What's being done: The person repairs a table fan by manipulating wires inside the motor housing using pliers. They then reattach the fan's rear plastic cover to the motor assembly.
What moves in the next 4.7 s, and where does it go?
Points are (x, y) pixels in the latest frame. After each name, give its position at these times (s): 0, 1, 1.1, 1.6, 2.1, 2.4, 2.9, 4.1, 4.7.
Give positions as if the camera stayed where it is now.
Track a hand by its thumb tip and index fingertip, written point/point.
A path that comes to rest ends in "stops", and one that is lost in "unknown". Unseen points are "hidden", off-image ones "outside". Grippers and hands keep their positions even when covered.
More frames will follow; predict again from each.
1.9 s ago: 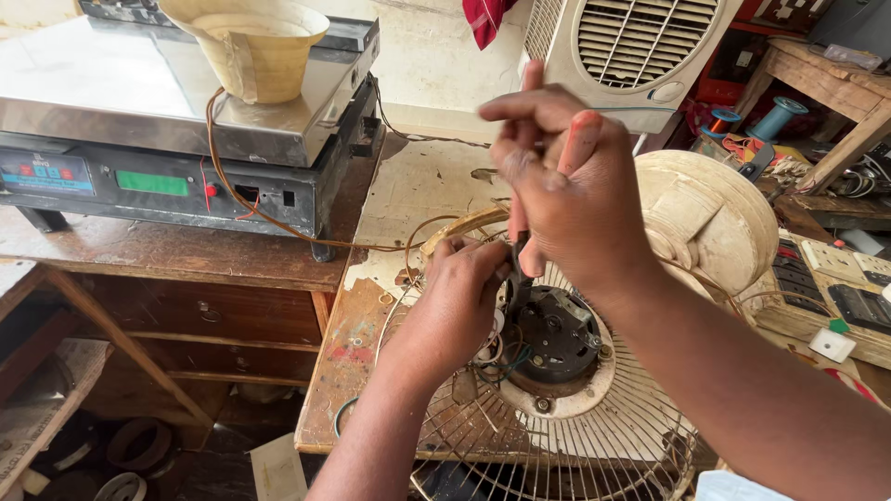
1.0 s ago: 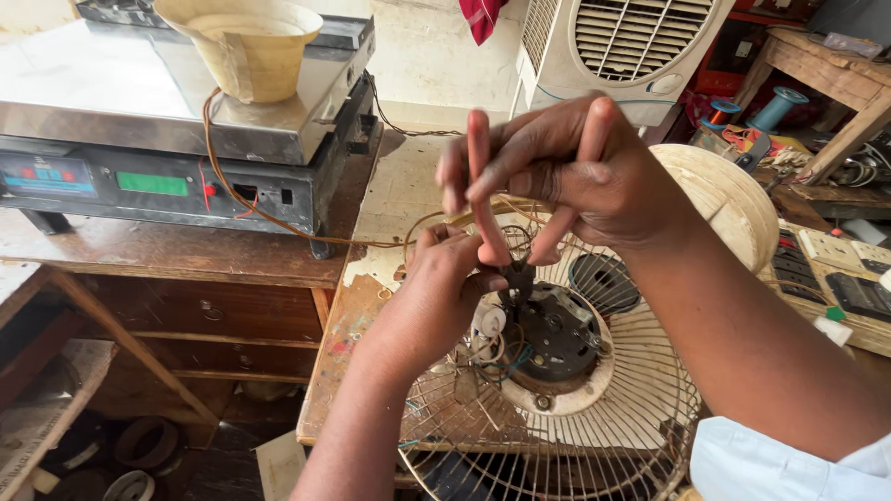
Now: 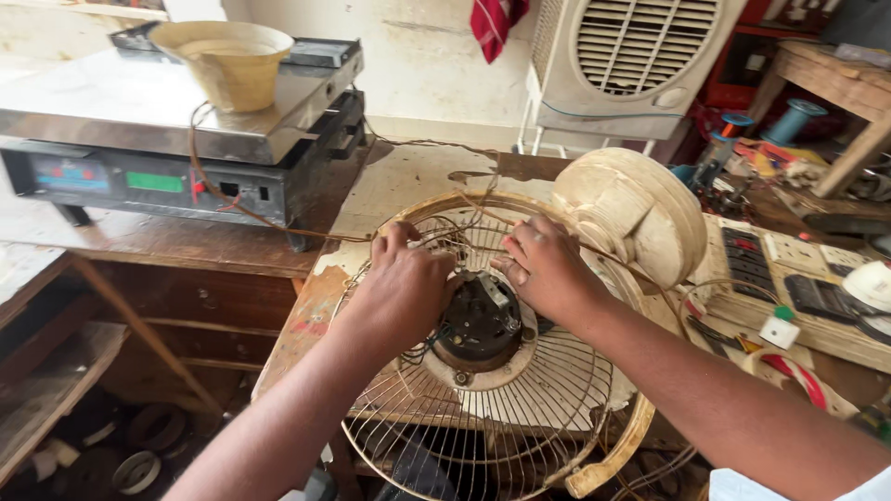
red-handled pliers: (512, 260) (592, 314) stops
right hand: (512, 266)/(511, 238) (508, 269)/(507, 243) (488, 283)/(489, 256) (475, 288)/(472, 278) (478, 285)/(477, 280) (476, 288)/(477, 280) (481, 287)/(479, 274) (469, 277)/(476, 267) (476, 276)/(481, 268)

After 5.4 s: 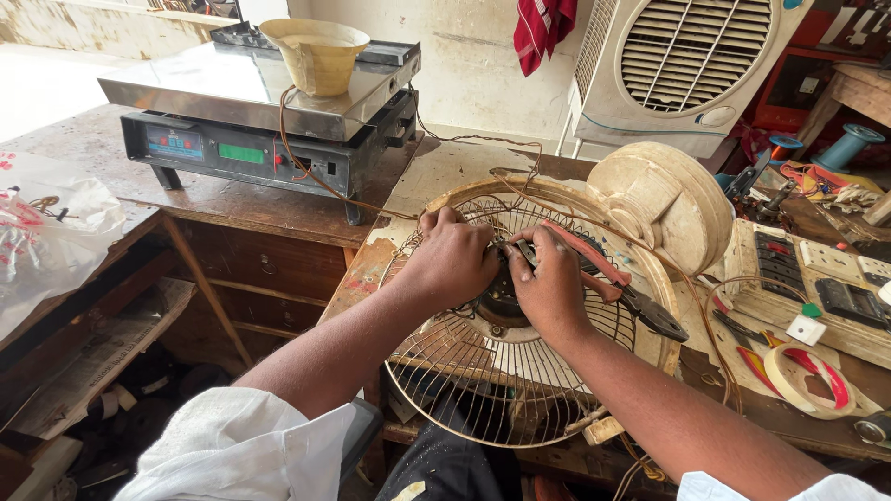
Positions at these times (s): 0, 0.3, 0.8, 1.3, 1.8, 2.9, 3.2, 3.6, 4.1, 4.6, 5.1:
left hand: (491, 254)/(478, 253) (492, 249)/(478, 262) (490, 256)/(472, 256) (493, 253)/(478, 259) (490, 252)/(479, 252) (482, 240)/(482, 242) (478, 241)/(478, 245) (477, 242)/(475, 245) (479, 241)/(474, 248) (488, 249)/(482, 246) (488, 256)/(484, 247)

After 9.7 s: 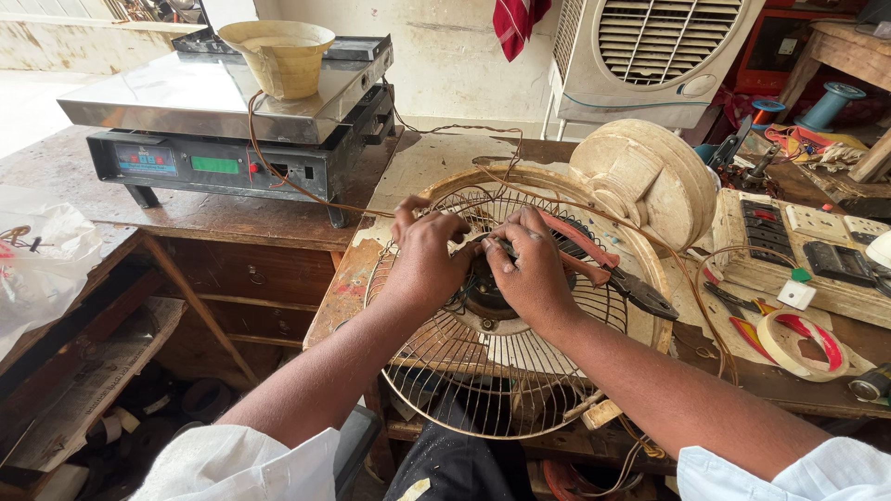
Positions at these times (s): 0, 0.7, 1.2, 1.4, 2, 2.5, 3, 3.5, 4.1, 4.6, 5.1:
red-handled pliers: (604, 267) (604, 267) (604, 267) (604, 267) (567, 248) (613, 207) (476, 164) (417, 176) (408, 181) (432, 194) (450, 197)
left hand: (469, 245)/(466, 240) (463, 249)/(470, 240) (468, 249)/(463, 239) (467, 247)/(458, 244) (465, 246)/(463, 242) (473, 261)/(468, 243) (466, 258)/(465, 239) (457, 260)/(465, 223) stops
right hand: (490, 245)/(494, 239) (489, 244)/(494, 238) (487, 244)/(493, 240) (485, 243)/(493, 239) (569, 273)/(582, 224) (611, 220)/(619, 174) (520, 65)/(498, 82) (443, 108)/(430, 103) (452, 151)/(441, 83) (446, 127)/(455, 96) (473, 113)/(479, 100)

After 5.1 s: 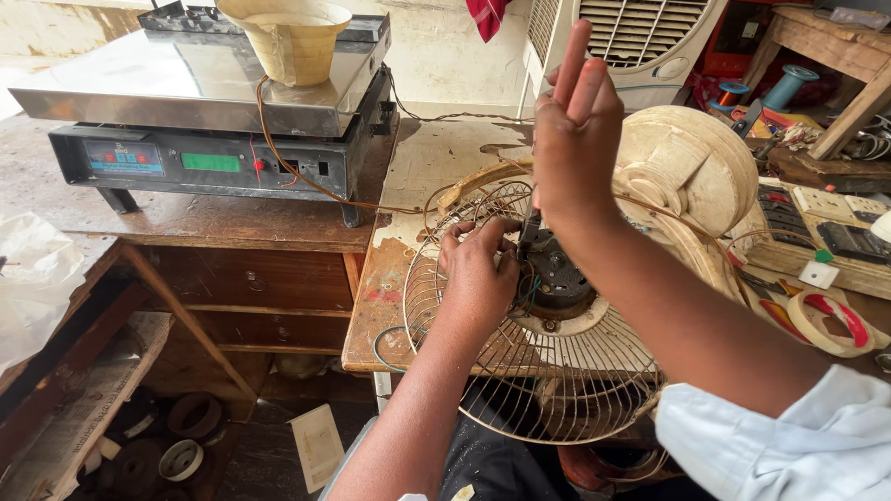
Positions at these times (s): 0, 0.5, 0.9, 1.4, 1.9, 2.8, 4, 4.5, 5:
red-handled pliers: (540, 198) (536, 186) (531, 191) (539, 185) (568, 102) (549, 176) (523, 192) (527, 195) (530, 181)
left hand: (503, 260)/(516, 227) (503, 261)/(510, 235) (503, 259)/(509, 238) (501, 260)/(509, 235) (499, 259)/(512, 231) (497, 259)/(510, 228) (499, 261)/(507, 234) (501, 263)/(506, 245) (496, 260)/(512, 230)
right hand: (545, 105)/(550, 90) (532, 134)/(537, 98) (524, 142)/(504, 147) (533, 138)/(507, 115) (545, 99)/(525, 111) (538, 102)/(512, 111) (542, 160)/(492, 145) (557, 164)/(530, 159) (530, 87)/(515, 108)

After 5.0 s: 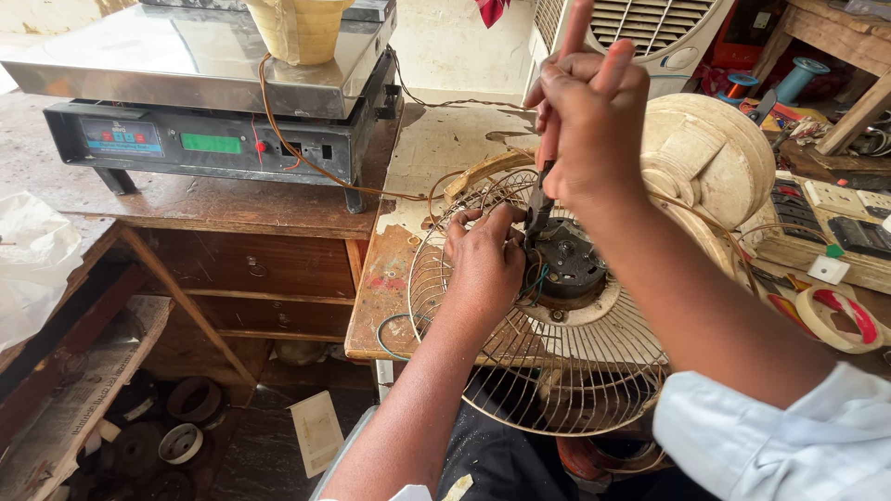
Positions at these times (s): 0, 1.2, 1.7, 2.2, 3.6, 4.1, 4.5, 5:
red-handled pliers: (547, 167) (546, 174) (555, 167) (539, 171) (541, 163) (535, 171) (527, 177) (547, 162)
right hand: (549, 68)/(532, 90) (564, 138)/(518, 94) (568, 67)/(568, 51) (558, 126)/(514, 91) (550, 73)/(549, 59) (527, 111)/(508, 1) (526, 124)/(483, 38) (557, 55)/(560, 25)

